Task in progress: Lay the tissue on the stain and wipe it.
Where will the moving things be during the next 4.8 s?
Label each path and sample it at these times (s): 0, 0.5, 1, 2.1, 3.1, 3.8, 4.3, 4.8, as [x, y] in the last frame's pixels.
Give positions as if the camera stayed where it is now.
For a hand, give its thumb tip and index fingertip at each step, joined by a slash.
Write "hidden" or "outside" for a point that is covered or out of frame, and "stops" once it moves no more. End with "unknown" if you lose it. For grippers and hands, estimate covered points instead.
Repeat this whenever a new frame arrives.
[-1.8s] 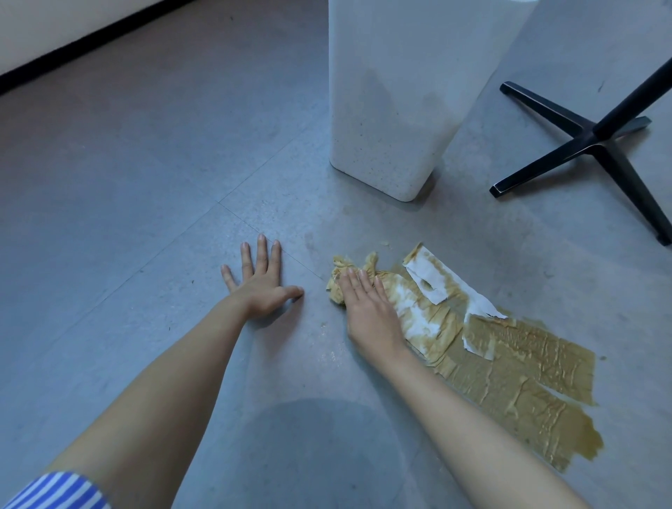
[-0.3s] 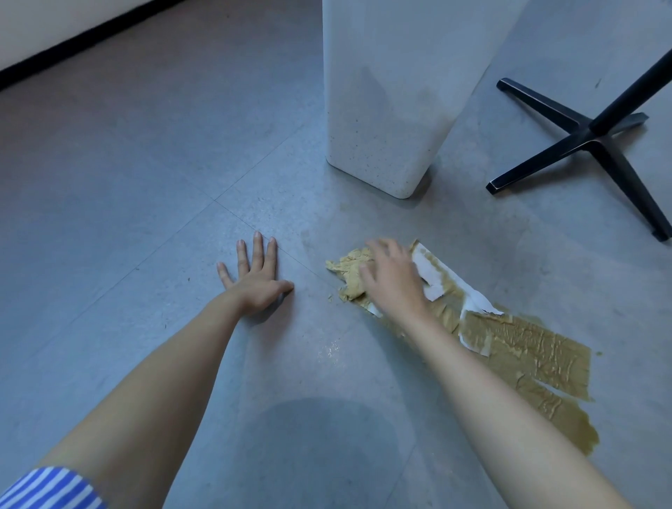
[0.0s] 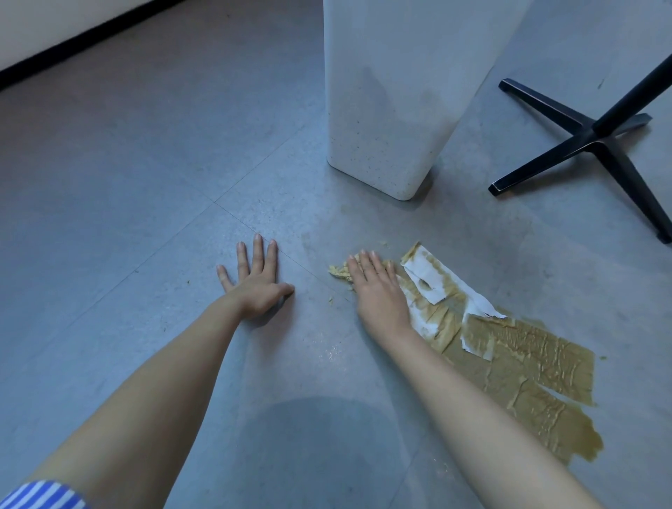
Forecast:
crumpled brown-stained tissue wad: [355, 272] [367, 237] [337, 271] [414, 299] [436, 282] [468, 347] [473, 324] [430, 265]
left hand: [291, 283]/[273, 239] [290, 283]/[273, 239] [291, 283]/[272, 239] [316, 287]/[305, 250] [338, 321]/[326, 274] [340, 323]/[326, 275] [343, 326]/[326, 274] [346, 326]/[327, 273]
right hand: [366, 281]/[355, 250] [366, 249]/[372, 223] [356, 301]/[341, 287] [401, 315]/[412, 284] [435, 291]/[434, 293] [481, 345]/[504, 310] [453, 340]/[454, 303] [418, 259]/[427, 234]

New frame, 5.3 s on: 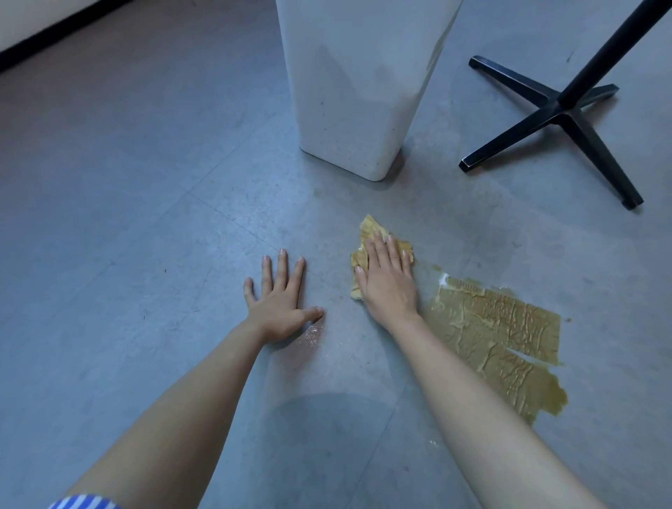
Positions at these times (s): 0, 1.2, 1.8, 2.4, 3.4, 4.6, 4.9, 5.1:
crumpled brown-stained tissue wad: [376, 250] [376, 272] [358, 262] [352, 300] [308, 199] [400, 304] [399, 303] [395, 299]
left hand: [322, 306]/[302, 256] [321, 311]/[301, 255] [316, 315]/[300, 255] [307, 288]/[294, 250] [283, 269]/[264, 237] [392, 315]/[375, 274] [379, 301]/[370, 272] [354, 301]/[348, 270]
right hand: [361, 264]/[373, 235] [358, 299]/[364, 265] [344, 289]/[345, 256] [343, 337]/[340, 297] [295, 221]/[299, 194] [408, 335]/[416, 295] [402, 328]/[408, 281] [385, 320]/[388, 280]

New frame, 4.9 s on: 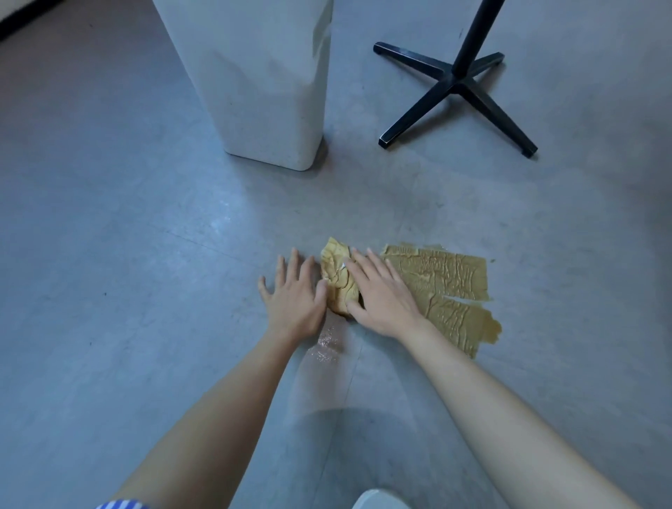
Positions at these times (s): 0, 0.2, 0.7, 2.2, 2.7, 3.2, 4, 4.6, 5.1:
crumpled brown-stained tissue wad: [340, 275] [337, 273] [344, 295] [422, 251] [407, 251] [386, 272] [438, 260] [421, 291] [418, 310]
flat soaked brown tissue sheets: [441, 289] [441, 289] [441, 289] [441, 289] [441, 289] [440, 287] [420, 306] hidden hidden
left hand: [322, 277]/[311, 254] [300, 283]/[290, 256] [299, 287]/[290, 257] [306, 294]/[290, 259] [309, 296]/[291, 259] stops
right hand: [347, 297]/[345, 254] [331, 293]/[328, 258] [337, 295]/[352, 270] [436, 262]/[430, 237] [396, 265]/[409, 235] [384, 301]/[389, 277] [438, 240]/[440, 234] [431, 308]/[426, 277] [449, 293]/[445, 301]

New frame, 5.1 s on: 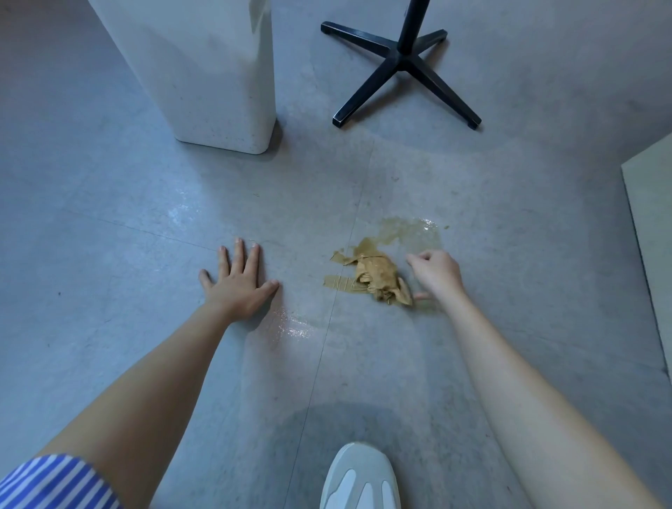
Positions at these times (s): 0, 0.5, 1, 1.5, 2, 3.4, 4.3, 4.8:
crumpled brown-stained tissue wad: [380, 278] [364, 265] [332, 264] [372, 277] [385, 276] [413, 282] [398, 277] [381, 268]
left hand: [276, 278]/[255, 242] [276, 279]/[256, 242] [276, 279]/[254, 242] [287, 277]/[268, 242] [323, 281]/[309, 244] [319, 285]/[310, 245] stops
right hand: [407, 259]/[405, 267] [385, 276]/[372, 247] [354, 279]/[328, 256] [401, 300]/[380, 279] [398, 299]/[395, 274] [412, 300]/[415, 280] [406, 286]/[406, 265] [398, 286]/[388, 259]

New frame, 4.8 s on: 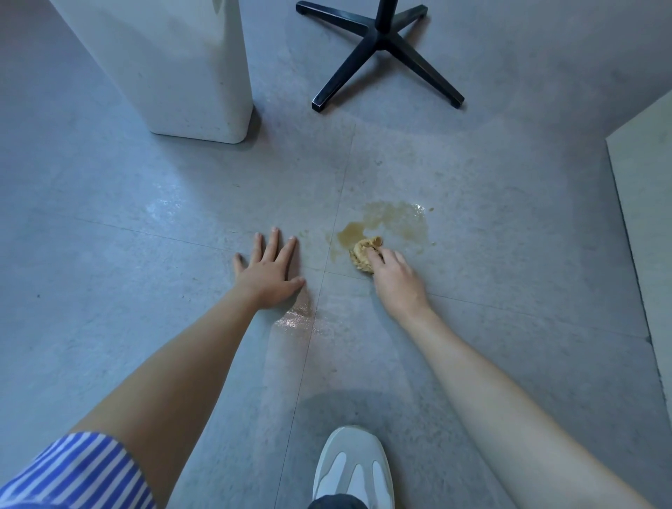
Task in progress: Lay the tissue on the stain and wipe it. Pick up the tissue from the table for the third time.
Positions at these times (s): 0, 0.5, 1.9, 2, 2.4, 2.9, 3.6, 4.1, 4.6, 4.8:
crumpled brown-stained tissue wad: [364, 253] [361, 233] [335, 223] [354, 226] [357, 251] [352, 240] stops
left hand: [303, 274]/[292, 234] [302, 275]/[292, 234] [301, 275]/[291, 235] [301, 275]/[291, 235] [301, 276]/[291, 236] [301, 276]/[291, 236] [287, 210]/[287, 206] outside outside outside
right hand: [384, 271]/[372, 244] [365, 234]/[364, 233] [361, 243]/[338, 227] [377, 247]/[358, 232] [361, 255]/[352, 231] [374, 244]/[365, 228] [394, 238]/[384, 238] outside outside outside

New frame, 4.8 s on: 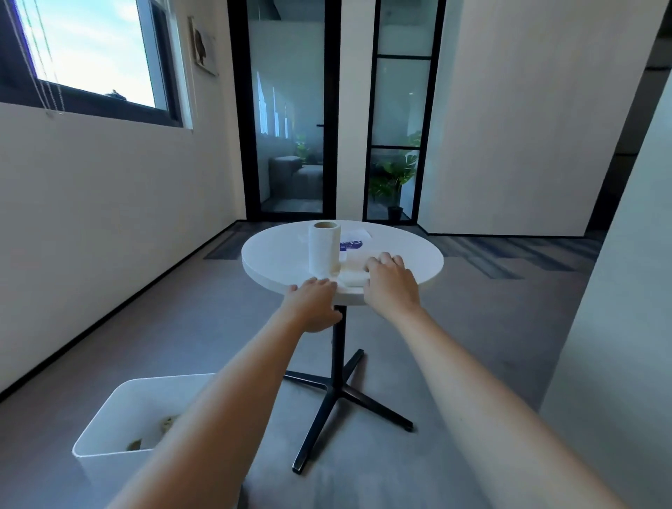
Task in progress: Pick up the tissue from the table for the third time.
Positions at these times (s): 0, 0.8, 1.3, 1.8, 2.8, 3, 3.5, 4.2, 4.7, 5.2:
long white tissue strip: [356, 273] [367, 239] [375, 226] [371, 286] [363, 343] [363, 350] [367, 417] [365, 385] [355, 375] [347, 392]
left hand: [337, 307]/[333, 283] [348, 297]/[332, 272] [362, 280]/[327, 241] [320, 256]/[332, 257] [332, 273]/[351, 270] [331, 286]/[352, 278] [344, 429]/[353, 471] [314, 346]/[339, 358] [354, 341]/[351, 333] [340, 305]/[341, 301]
right hand: [377, 277]/[369, 269] [396, 209]/[395, 214] [403, 179]/[398, 186] [386, 248]/[389, 256] [358, 390]/[365, 374] [364, 400]/[359, 391] [391, 348]/[385, 332] [367, 373]/[356, 350] [367, 403]/[363, 376] [355, 456]/[358, 452]

